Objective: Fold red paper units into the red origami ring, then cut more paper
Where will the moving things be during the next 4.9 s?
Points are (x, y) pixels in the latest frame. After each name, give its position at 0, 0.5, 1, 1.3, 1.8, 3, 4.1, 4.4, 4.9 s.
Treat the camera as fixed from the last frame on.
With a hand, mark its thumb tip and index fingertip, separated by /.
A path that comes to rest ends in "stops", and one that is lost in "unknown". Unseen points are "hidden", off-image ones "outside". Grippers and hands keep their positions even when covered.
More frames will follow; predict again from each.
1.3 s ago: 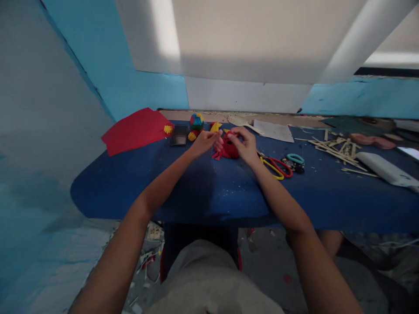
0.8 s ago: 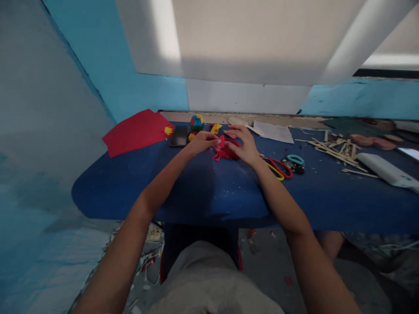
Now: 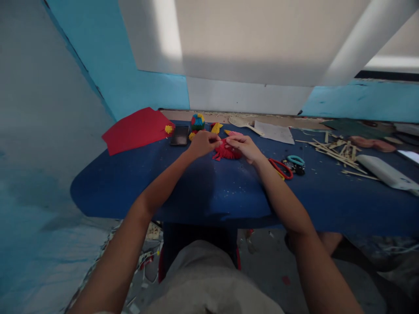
small red paper unit: (224, 140) (224, 141) (225, 141) (224, 141) (221, 140) (216, 135) (225, 136) (226, 137) (222, 141)
left hand: (220, 142)/(220, 145) (220, 143)/(221, 145) (221, 143)/(222, 144) (221, 144)/(222, 144) (219, 139)/(220, 142) (214, 133)/(216, 138) (222, 136)/(222, 137) (223, 139)/(223, 140) (221, 143)/(220, 146)
right hand: (225, 141)/(224, 141) (225, 142)/(224, 142) (227, 142)/(225, 142) (227, 144)/(222, 145) (223, 141)/(222, 142) (218, 146)/(215, 136) (227, 136)/(226, 136) (228, 133)/(227, 135) (224, 142)/(220, 143)

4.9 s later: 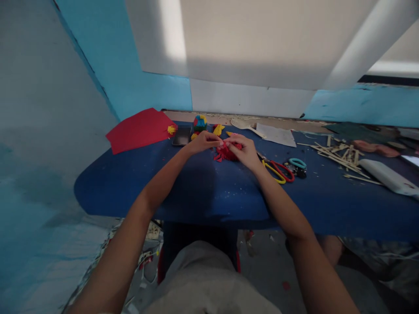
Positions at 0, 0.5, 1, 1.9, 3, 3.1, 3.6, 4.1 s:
left hand: (223, 144)/(222, 147) (222, 142)/(221, 145) (221, 140)/(222, 145) (222, 135)/(218, 142) (224, 133)/(218, 141) (225, 134)/(218, 143) (229, 140)/(224, 142) (227, 140)/(224, 143)

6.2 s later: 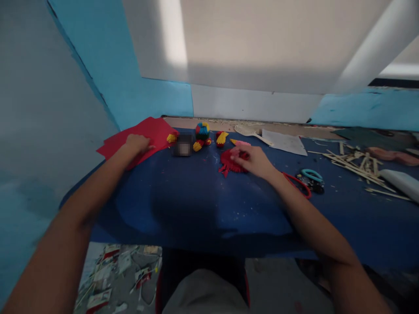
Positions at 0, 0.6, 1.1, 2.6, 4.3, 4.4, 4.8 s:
red origami ring: (233, 160) (236, 160) (234, 160) (235, 161) (237, 160) (240, 157) (216, 137)
left hand: (157, 148)/(149, 146) (193, 158)/(188, 158) (212, 166)/(212, 162) (233, 168)/(229, 143) unknown
right hand: (232, 159)/(227, 156) (232, 162)/(232, 142) (241, 178)/(234, 150) (246, 174)/(236, 144) (246, 150)/(246, 148) (246, 143)/(244, 146) (225, 135)/(222, 128)

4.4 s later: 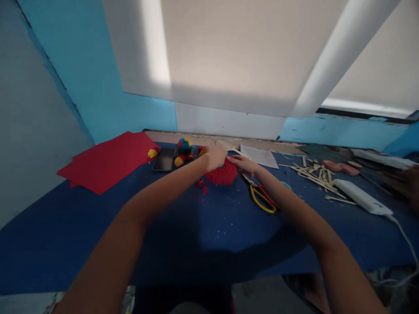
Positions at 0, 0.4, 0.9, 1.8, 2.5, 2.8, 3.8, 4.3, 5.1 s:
red origami ring: (221, 172) (196, 154) (177, 172) (173, 183) (185, 170) (188, 177) stops
small red paper unit: hidden hidden hidden (203, 182) (209, 171) (206, 170) (204, 173) (204, 170) (199, 171)
left hand: (221, 164)/(223, 160) (197, 151)/(190, 129) (174, 167)/(176, 164) (175, 173)/(178, 171) (189, 162)/(190, 160) (195, 172)/(196, 170) (198, 178)/(200, 172) (199, 177)/(201, 168) (196, 180)/(200, 165)
right hand: (226, 158)/(224, 161) (204, 152)/(202, 145) (197, 169)/(197, 163) (203, 183)/(205, 183) (209, 174)/(210, 172) (206, 171)/(207, 167) (204, 175)/(204, 171) (203, 173)/(204, 169) (197, 174)/(201, 170)

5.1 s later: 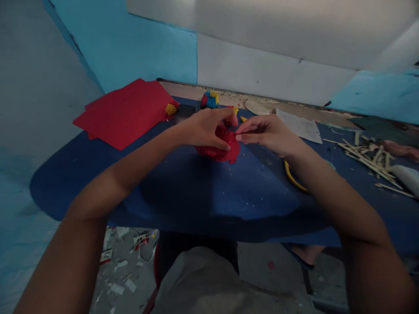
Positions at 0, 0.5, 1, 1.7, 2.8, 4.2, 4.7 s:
red origami ring: (219, 144) (217, 143) (214, 138) (212, 138) (211, 136) (212, 142) (212, 141)
small red paper unit: hidden hidden (233, 159) (244, 132) (230, 122) (229, 126) (229, 129)
left hand: (228, 146)/(234, 128) (230, 144)/(232, 124) (223, 135)/(224, 124) (219, 134)/(224, 123) (223, 137)/(223, 119) (224, 141)/(222, 125) (225, 139)/(221, 123)
right hand: (234, 138)/(237, 134) (228, 142)/(234, 131) (237, 160)/(235, 156) (244, 131)/(242, 128) (229, 119)/(231, 118) (228, 130)/(227, 126) (226, 130)/(229, 125)

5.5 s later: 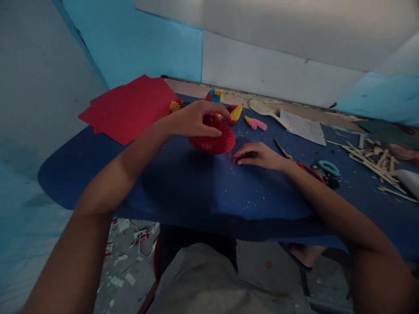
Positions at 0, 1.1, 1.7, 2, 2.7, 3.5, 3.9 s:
red origami ring: (213, 136) hidden (209, 143) (209, 146) (211, 147) (209, 145) (209, 144)
small red paper unit: (235, 160) (227, 119) (242, 142) (237, 127) (216, 139) hidden hidden
right hand: (238, 164)/(233, 160) (226, 126)/(228, 120) (240, 144)/(242, 142) (234, 136)/(235, 129) (214, 143)/(217, 137) (238, 147)/(239, 138) (242, 146)/(243, 147)

